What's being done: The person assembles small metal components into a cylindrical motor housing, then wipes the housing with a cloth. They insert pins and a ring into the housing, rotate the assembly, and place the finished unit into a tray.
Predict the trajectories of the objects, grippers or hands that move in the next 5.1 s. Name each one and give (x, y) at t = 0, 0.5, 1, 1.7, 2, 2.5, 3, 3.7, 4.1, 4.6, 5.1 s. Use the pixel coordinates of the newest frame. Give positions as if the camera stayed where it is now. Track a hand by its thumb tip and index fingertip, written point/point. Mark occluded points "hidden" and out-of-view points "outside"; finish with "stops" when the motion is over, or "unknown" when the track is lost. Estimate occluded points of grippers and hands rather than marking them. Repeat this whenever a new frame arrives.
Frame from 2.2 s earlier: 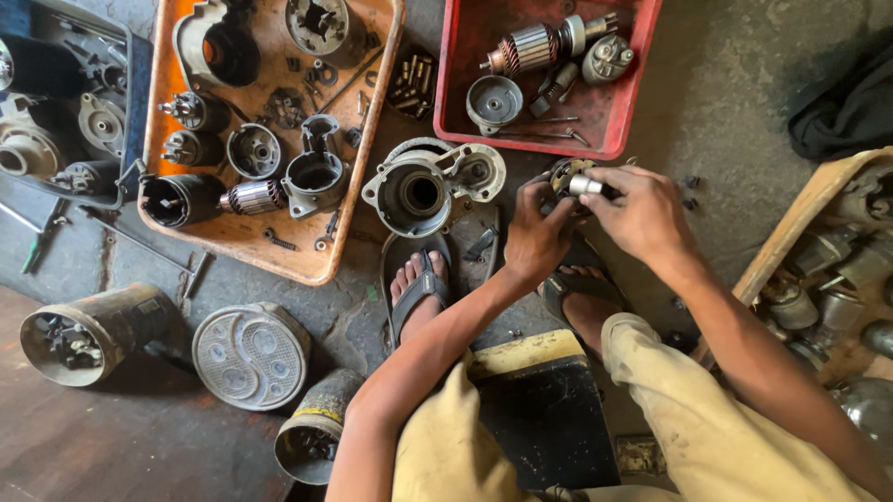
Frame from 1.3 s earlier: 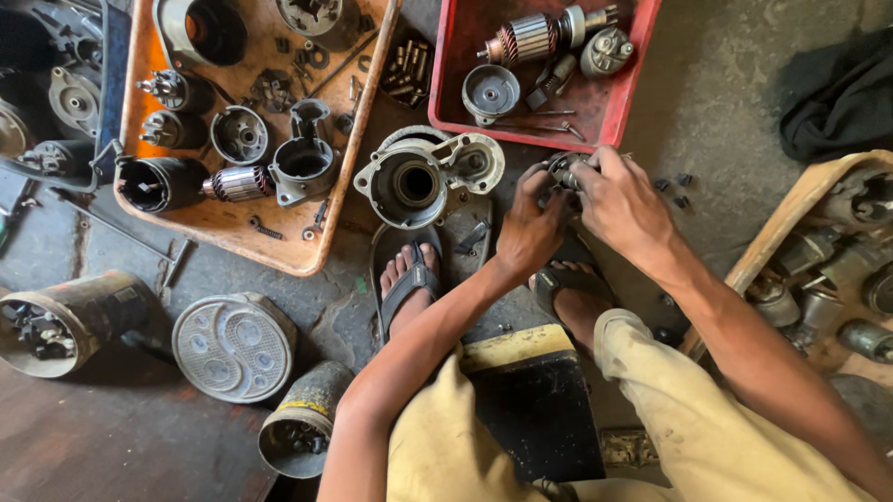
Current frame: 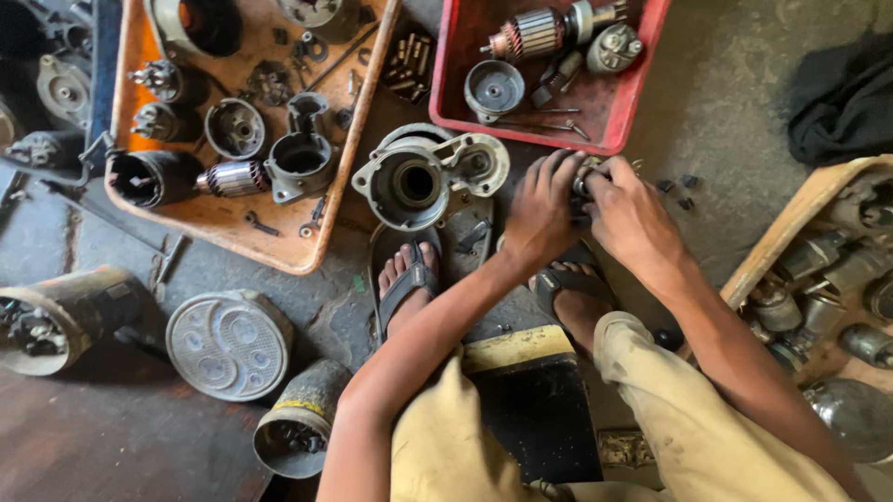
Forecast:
small black brush piece: (685, 204) (685, 204) (685, 207) (637, 227) (604, 232) (592, 235) (593, 212) (597, 208) (597, 206) (594, 206) (597, 198)
left hand: (584, 221)/(578, 159) (567, 226)/(573, 155) (577, 236)/(557, 172) (584, 242)/(597, 212) (598, 249)/(597, 230) (586, 248)/(584, 229) (582, 232)/(580, 209) (594, 225)/(585, 215) (593, 220)/(584, 210) (586, 220)/(580, 214) (577, 224)/(577, 209)
right hand: (599, 205)/(590, 175) (685, 218)/(693, 204) (674, 204)/(686, 185) (628, 244)/(630, 224) (603, 254)/(603, 233) (603, 214)/(602, 200) (606, 206)/(609, 198) (610, 206)/(608, 196) (606, 206)/(608, 195) (607, 204)/(613, 200) (601, 204)/(604, 204)

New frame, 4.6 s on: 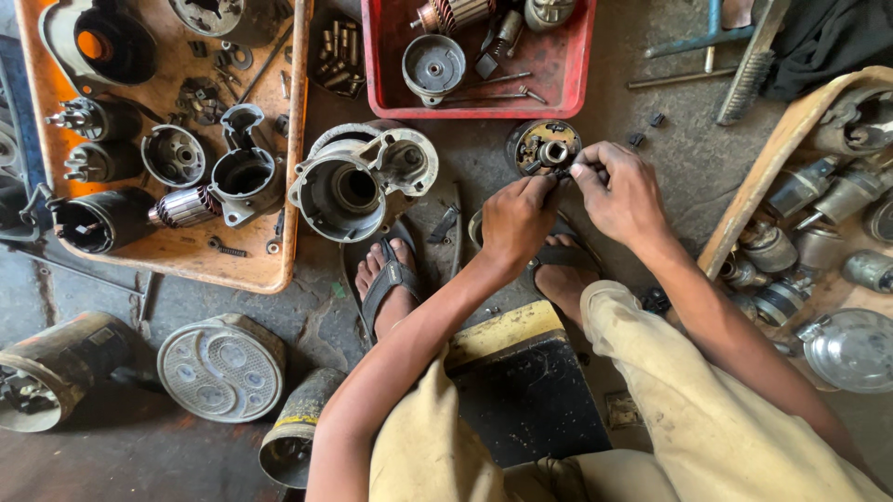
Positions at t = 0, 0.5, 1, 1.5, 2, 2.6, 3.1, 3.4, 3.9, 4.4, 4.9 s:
small black brush piece: (561, 174) (562, 165) (561, 170) (563, 170) (562, 171) (562, 173) (568, 174) (570, 174) (567, 167) (571, 156) (572, 166)
left hand: (559, 188)/(552, 182) (551, 193)/(549, 177) (559, 189)/(551, 173) (564, 186)/(553, 171) (564, 187)/(553, 175) (566, 189)/(553, 173) (568, 182)/(558, 173) (571, 176)/(561, 175) (540, 176)/(549, 140) (549, 172)/(562, 145) (554, 169)/(559, 146)
right hand: (579, 167)/(584, 162) (574, 167)/(578, 166) (575, 167)/(580, 168) (576, 165)/(576, 168) (573, 167)/(579, 167) (574, 174)/(577, 169) (579, 184)/(578, 169) (582, 180)/(579, 162) (592, 182)/(574, 159) (597, 185)/(579, 164) (585, 180)/(575, 169)

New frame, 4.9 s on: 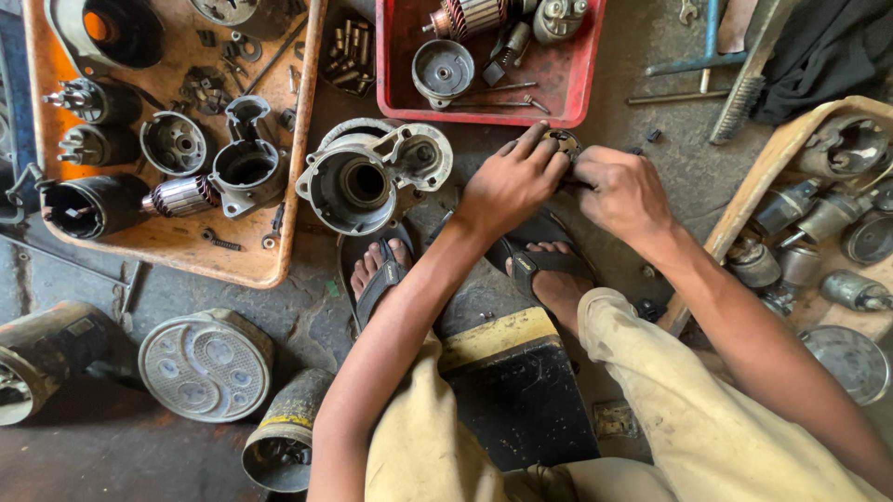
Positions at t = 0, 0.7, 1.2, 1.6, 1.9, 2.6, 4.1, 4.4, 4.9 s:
left hand: (553, 178)/(559, 155) (548, 175)/(550, 157) (551, 168)/(554, 149) (554, 161)/(550, 150) (548, 167)/(555, 145) (554, 167)/(556, 148) (556, 164)/(545, 154) (549, 165)/(536, 163) (545, 168)/(533, 170)
right hand: (582, 190)/(573, 179) (581, 182)/(571, 175) (586, 183)/(575, 170) (583, 186)/(574, 175) (587, 206)/(576, 187) (588, 193)/(584, 189) (571, 195)/(571, 178) (568, 200)/(565, 177) (569, 191)/(558, 169)

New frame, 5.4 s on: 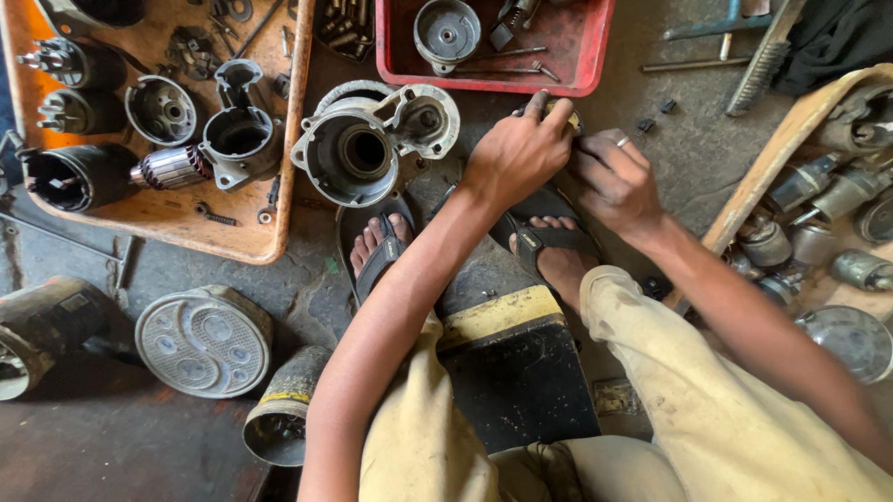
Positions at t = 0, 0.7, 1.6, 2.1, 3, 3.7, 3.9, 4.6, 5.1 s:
small black brush piece: (646, 124) (646, 124) (649, 128) (644, 137) (611, 159) (581, 163) (573, 161) (571, 157) (570, 154)
left hand: (553, 143)/(546, 138) (552, 150)/(556, 130) (535, 154)/(572, 138) (547, 145)/(597, 115) (534, 168)/(566, 138) (549, 183)/(563, 152) (541, 176)/(559, 148) (551, 166)/(558, 143) (549, 168)/(555, 141)
right hand: (577, 174)/(574, 157) (575, 182)/(577, 170) (636, 133)/(636, 110) (636, 138)/(640, 122) (620, 170)/(620, 147) (584, 181)/(581, 155) (580, 177)/(579, 152) stops

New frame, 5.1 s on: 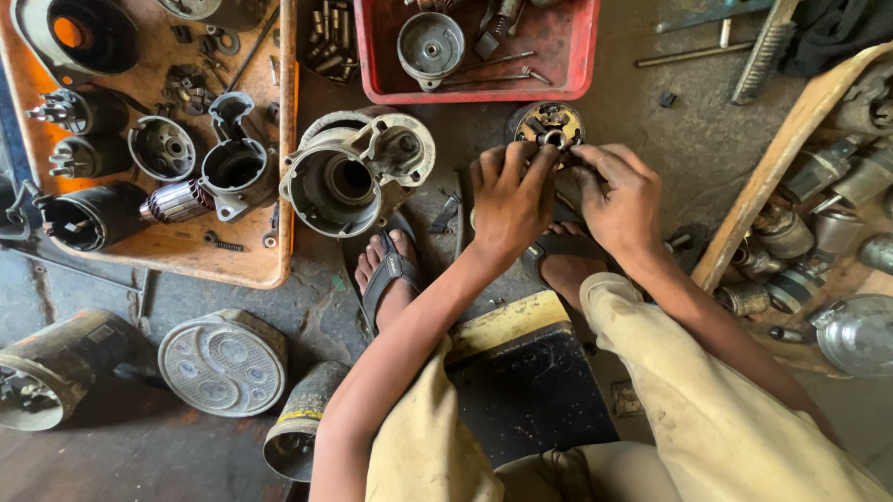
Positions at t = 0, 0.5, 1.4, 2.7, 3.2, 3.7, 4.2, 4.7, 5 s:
left hand: (548, 172)/(552, 145) (551, 174)/(555, 144) (555, 172)/(554, 147) (548, 175)/(556, 159) (544, 177)/(559, 159) (543, 182)/(557, 159) (548, 191)/(555, 158) (569, 182)/(557, 157) (554, 164)/(561, 134)
right hand: (584, 172)/(578, 149) (587, 166)/(582, 147) (587, 165)/(585, 148) (581, 171)/(580, 153) (575, 176)/(577, 159) (578, 176)/(579, 161) (584, 181)/(566, 153) (572, 181)/(571, 158) (562, 184)/(562, 161)

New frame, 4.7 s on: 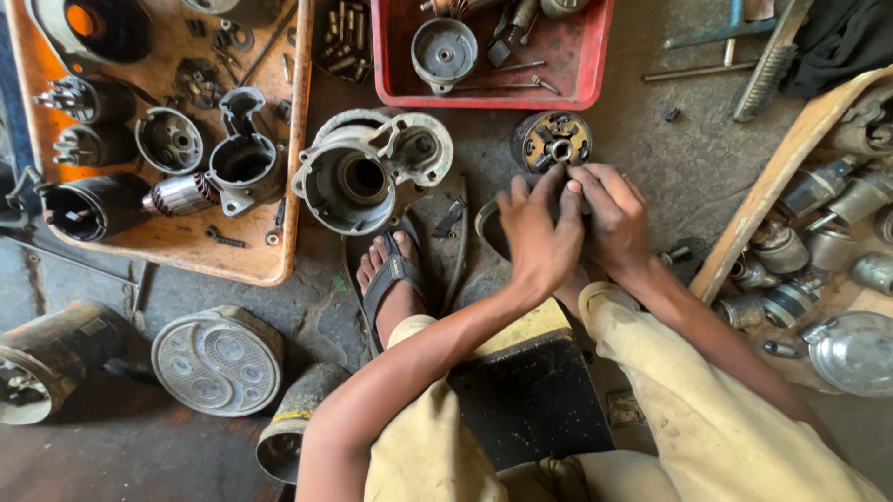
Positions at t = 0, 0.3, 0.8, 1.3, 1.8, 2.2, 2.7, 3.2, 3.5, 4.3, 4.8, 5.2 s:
cylindrical motor housing with brush plate: (553, 142) (564, 139) (564, 139) (561, 136) (560, 142) (567, 138) (577, 132) stops
left hand: (573, 191)/(561, 166) (559, 173)/(567, 143) (554, 177)/(563, 147) (540, 170)/(553, 144) (552, 154)/(562, 134) (552, 154)/(576, 144) (565, 149)/(584, 141) (562, 152)/(580, 140) (563, 151)/(577, 142) (559, 151)/(580, 141) stops
right hand: (575, 190)/(575, 167) (565, 192)/(566, 170) (559, 195)/(565, 167) (560, 195)/(567, 174) (563, 196)/(569, 178) (563, 206)/(573, 183) (602, 185)/(587, 167) (612, 181)/(591, 161) (616, 171)/(594, 153) (596, 176)/(593, 157) (613, 176)/(596, 157) (614, 181)/(595, 159)

